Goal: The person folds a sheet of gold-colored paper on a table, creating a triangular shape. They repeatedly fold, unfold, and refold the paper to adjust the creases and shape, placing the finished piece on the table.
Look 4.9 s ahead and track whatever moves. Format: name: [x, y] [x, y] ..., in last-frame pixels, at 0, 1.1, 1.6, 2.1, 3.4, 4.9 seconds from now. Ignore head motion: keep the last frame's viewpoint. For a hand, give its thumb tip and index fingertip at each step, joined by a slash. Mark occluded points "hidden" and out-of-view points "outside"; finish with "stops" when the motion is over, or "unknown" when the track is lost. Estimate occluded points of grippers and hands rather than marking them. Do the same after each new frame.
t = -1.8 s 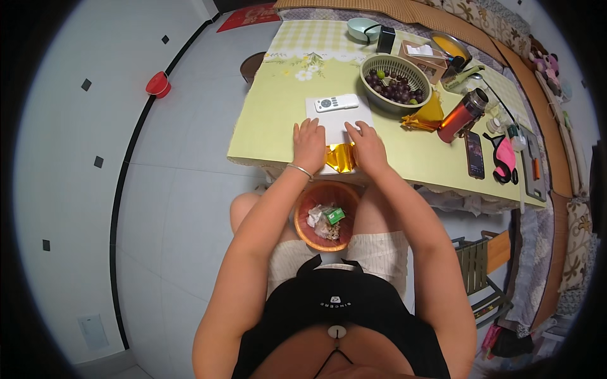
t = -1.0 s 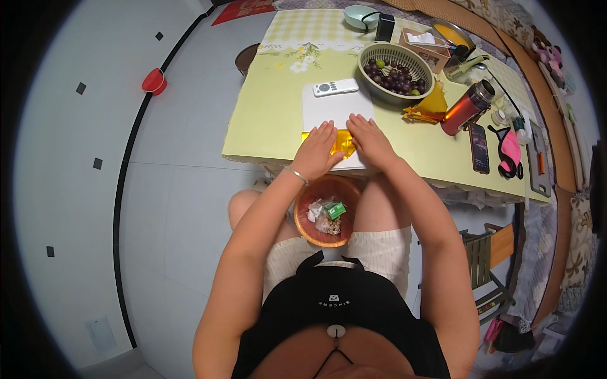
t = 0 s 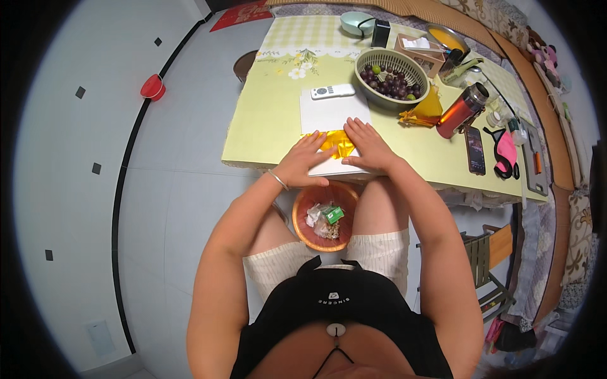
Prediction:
folded gold foil paper: [337, 144] [334, 168] [329, 126] [323, 123] [330, 130] [431, 108]
left hand: [327, 183]/[335, 147] [311, 172]/[309, 163] [298, 136]/[297, 135] [294, 129]/[295, 127] [299, 130]/[301, 127] [307, 133]/[308, 125]
right hand: [344, 161]/[347, 124] [364, 167]/[364, 161] [363, 135]/[363, 132] [361, 134]/[359, 131] [361, 140]/[353, 137] [427, 112]/[422, 115]

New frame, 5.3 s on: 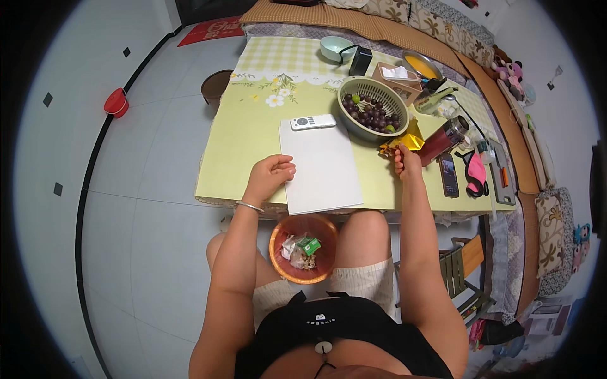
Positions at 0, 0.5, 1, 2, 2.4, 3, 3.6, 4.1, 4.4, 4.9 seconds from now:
gold foil sheet with white back: [322, 166] [322, 166] [322, 166] [322, 166] [322, 166] [322, 166] [322, 166] [322, 166] [326, 176] [335, 169]
left hand: [291, 171]/[291, 160] [300, 180]/[296, 166] [312, 214]/[313, 198] [313, 210]/[312, 200] [313, 208]/[312, 198] [322, 210]/[322, 187] [310, 198]/[303, 178] [304, 211]/[305, 195] [299, 211]/[300, 203] [298, 197]/[298, 194]
right hand: [401, 141]/[398, 151] [399, 158]/[393, 170] [384, 163]/[386, 173] [382, 162]/[387, 166] [381, 159]/[387, 164] [381, 160]/[385, 164] [380, 161]/[385, 166] [349, 163]/[349, 157] [336, 201]/[334, 180] [352, 204]/[344, 170]

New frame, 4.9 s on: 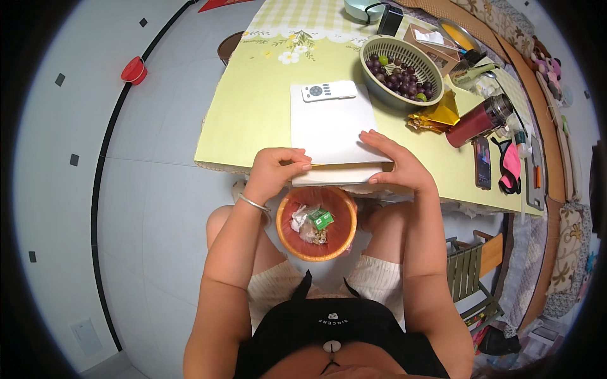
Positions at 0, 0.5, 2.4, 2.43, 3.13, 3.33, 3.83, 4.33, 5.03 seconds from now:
left hand: [306, 166]/[307, 163] [307, 146]/[295, 120] [323, 179]/[318, 139] [320, 178]/[313, 139] [294, 123]/[291, 114] [295, 121]/[291, 115] [295, 125]/[295, 124] [297, 135]/[291, 142] [301, 145]/[293, 148]
right hand: [370, 180]/[363, 139] [373, 125]/[375, 131] [339, 167]/[356, 130] [346, 165]/[364, 129] [369, 125]/[369, 116] [370, 124]/[373, 114] [372, 118]/[370, 118] [375, 123]/[376, 128] [375, 136]/[379, 140]

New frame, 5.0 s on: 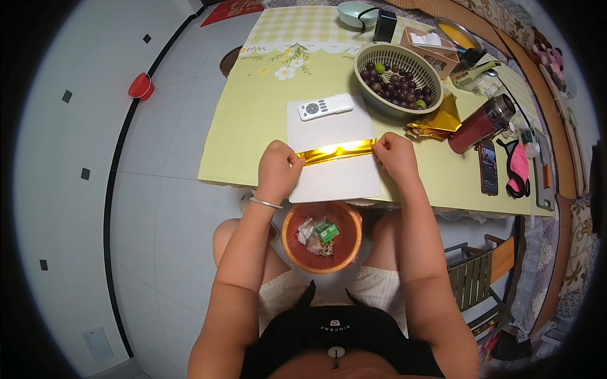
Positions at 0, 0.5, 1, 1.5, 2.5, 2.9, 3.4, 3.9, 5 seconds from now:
gold foil sheet with white back: [337, 152] [338, 151] [337, 150] [338, 151] [341, 151] [343, 147] [346, 148] [349, 141] [333, 94]
left hand: [301, 161]/[292, 164] [301, 161]/[298, 157] [315, 164]/[333, 155] [357, 182]/[351, 139] [326, 169]/[321, 150] [331, 166]/[320, 147] [330, 162]/[331, 149] [333, 162]/[333, 147] [333, 151]/[333, 133]
right hand: [375, 147]/[379, 151] [376, 147]/[380, 150] [338, 171]/[340, 142] [340, 180]/[345, 145] [395, 146]/[393, 135] [395, 140]/[396, 127] [398, 139]/[400, 129] [393, 136]/[392, 124] [367, 116]/[368, 105]

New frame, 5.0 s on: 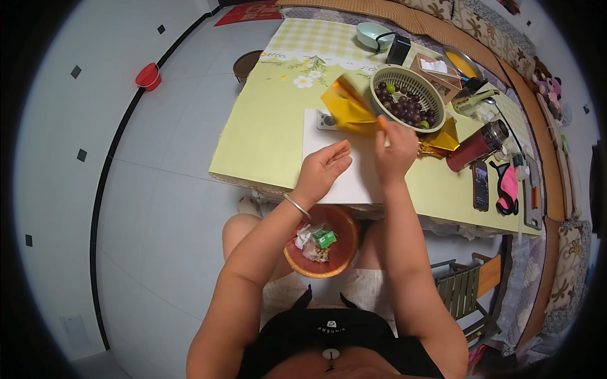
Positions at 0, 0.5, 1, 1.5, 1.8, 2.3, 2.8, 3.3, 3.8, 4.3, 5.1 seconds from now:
gold foil sheet with white back: [351, 107] [340, 175] [346, 179] [339, 169] [338, 170] [337, 169] [335, 162] [332, 164] [332, 162] [333, 160] [336, 166]
left hand: [346, 158]/[345, 142] [325, 179]/[333, 179] [332, 174]/[332, 144] [322, 203]/[326, 195] [322, 190]/[321, 185] [319, 180]/[314, 176] [321, 169]/[315, 150] [348, 203]/[332, 160] [348, 205]/[340, 162] [345, 208]/[341, 163] [329, 192]/[331, 169]
right hand: [379, 130]/[381, 120] [364, 162]/[382, 133] [372, 164]/[384, 141] [366, 187]/[372, 158] [366, 199]/[365, 192] [364, 178]/[365, 175] [355, 157]/[362, 159] [355, 155]/[362, 157] [359, 154]/[367, 144] [327, 192]/[342, 153] [353, 208]/[359, 183]

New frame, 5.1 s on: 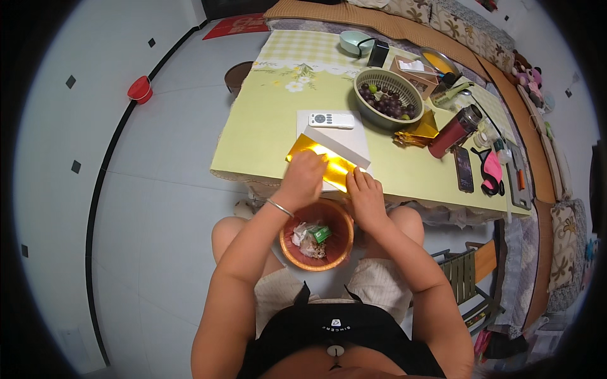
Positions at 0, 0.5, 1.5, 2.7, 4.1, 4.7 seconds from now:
left hand: [324, 183]/[325, 161] [331, 174]/[325, 176] [290, 176]/[302, 165] [311, 173]/[309, 158] [315, 190]/[313, 170] [320, 171]/[313, 158]
right hand: [347, 198]/[351, 174] [352, 173]/[357, 164] [329, 215]/[320, 182] [324, 185]/[332, 184] [325, 184]/[323, 164] [327, 177]/[329, 157]

